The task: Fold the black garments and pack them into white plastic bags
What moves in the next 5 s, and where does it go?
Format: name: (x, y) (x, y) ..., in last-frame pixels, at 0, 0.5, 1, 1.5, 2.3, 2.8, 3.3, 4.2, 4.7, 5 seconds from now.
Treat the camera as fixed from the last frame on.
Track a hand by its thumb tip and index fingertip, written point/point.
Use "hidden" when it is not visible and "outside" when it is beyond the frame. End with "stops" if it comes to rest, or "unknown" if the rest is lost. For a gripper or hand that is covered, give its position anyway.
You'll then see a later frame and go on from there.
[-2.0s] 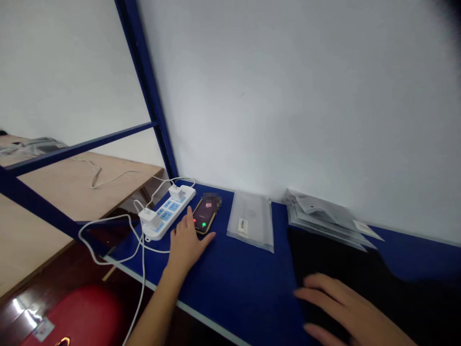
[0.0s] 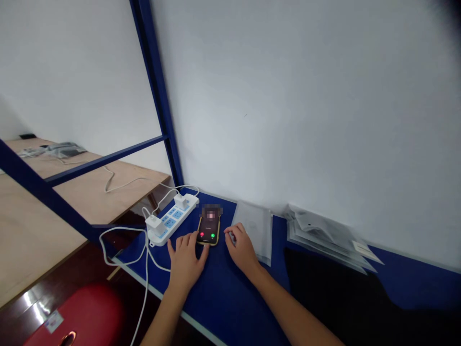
black garment: (339, 303) (339, 303) (339, 303) (339, 303) (347, 343) outside (348, 319) (340, 307) (333, 303) (337, 304)
left hand: (204, 243)/(200, 232) (207, 233)/(209, 227) (218, 244)/(221, 232) (246, 276)/(254, 271) outside outside/(385, 328) (348, 301)/(357, 278) (372, 293)/(370, 306) (267, 225)/(264, 224) (264, 229)/(265, 230)
right hand: (228, 233)/(223, 234) (225, 234)/(221, 235) (225, 235)/(220, 235) (377, 344)/(364, 320) outside outside (391, 339)/(382, 311) (396, 331)/(355, 280) (374, 335)/(330, 283) (383, 324)/(348, 279)

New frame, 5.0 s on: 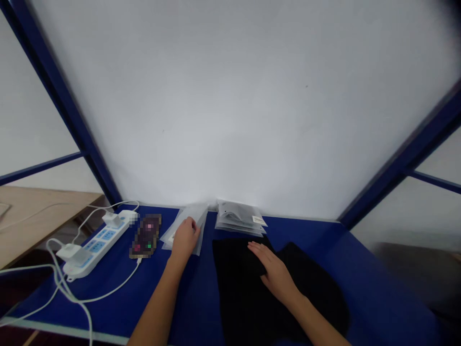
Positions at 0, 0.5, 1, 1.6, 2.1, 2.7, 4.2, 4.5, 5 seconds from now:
white plastic zip bag: (186, 225) (235, 253) (232, 253) (234, 257) (232, 260) (234, 262) (267, 272) (258, 269) (252, 264)
black garment: (250, 269) (242, 283) (240, 284) (233, 274) (229, 273) (235, 264) (265, 274) (256, 270) (252, 265)
left hand: (195, 228)/(196, 228) (231, 278)/(239, 274) (235, 277)/(247, 275) (217, 274)/(229, 263) (211, 275)/(223, 257) (247, 260)/(251, 262) (228, 240)/(230, 238) (239, 251)/(243, 237) (252, 274)/(251, 255)
right hand: (266, 270)/(246, 247) (256, 301)/(238, 290) (260, 293)/(239, 275) (243, 282)/(233, 262) (243, 291)/(235, 279) (266, 283)/(263, 290) (314, 262)/(314, 269) (271, 262)/(268, 247) (253, 295)/(249, 256)

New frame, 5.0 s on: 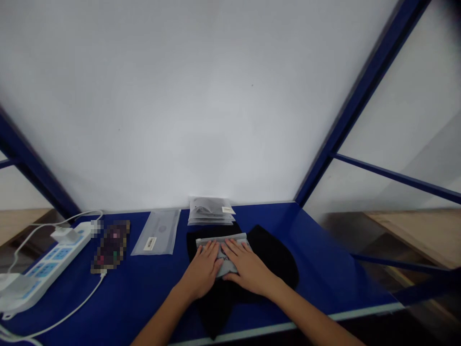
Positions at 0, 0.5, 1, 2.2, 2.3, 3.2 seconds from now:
white plastic zip bag: (223, 254) (259, 206) (249, 212) stops
black garment: (223, 255) (259, 207) (249, 212) stops
black garment: (245, 269) (245, 269) (236, 270) (236, 260) (234, 265) (183, 257)
left hand: (222, 263)/(222, 246) (222, 279)/(225, 262) (208, 307)/(219, 297) (204, 263)/(217, 255) (188, 256)/(196, 250) (195, 274)/(198, 258)
right hand: (224, 281)/(220, 246) (268, 213)/(263, 204) (265, 306)/(254, 273) (283, 289)/(270, 276) (283, 287)/(271, 280) (192, 243)/(190, 230)

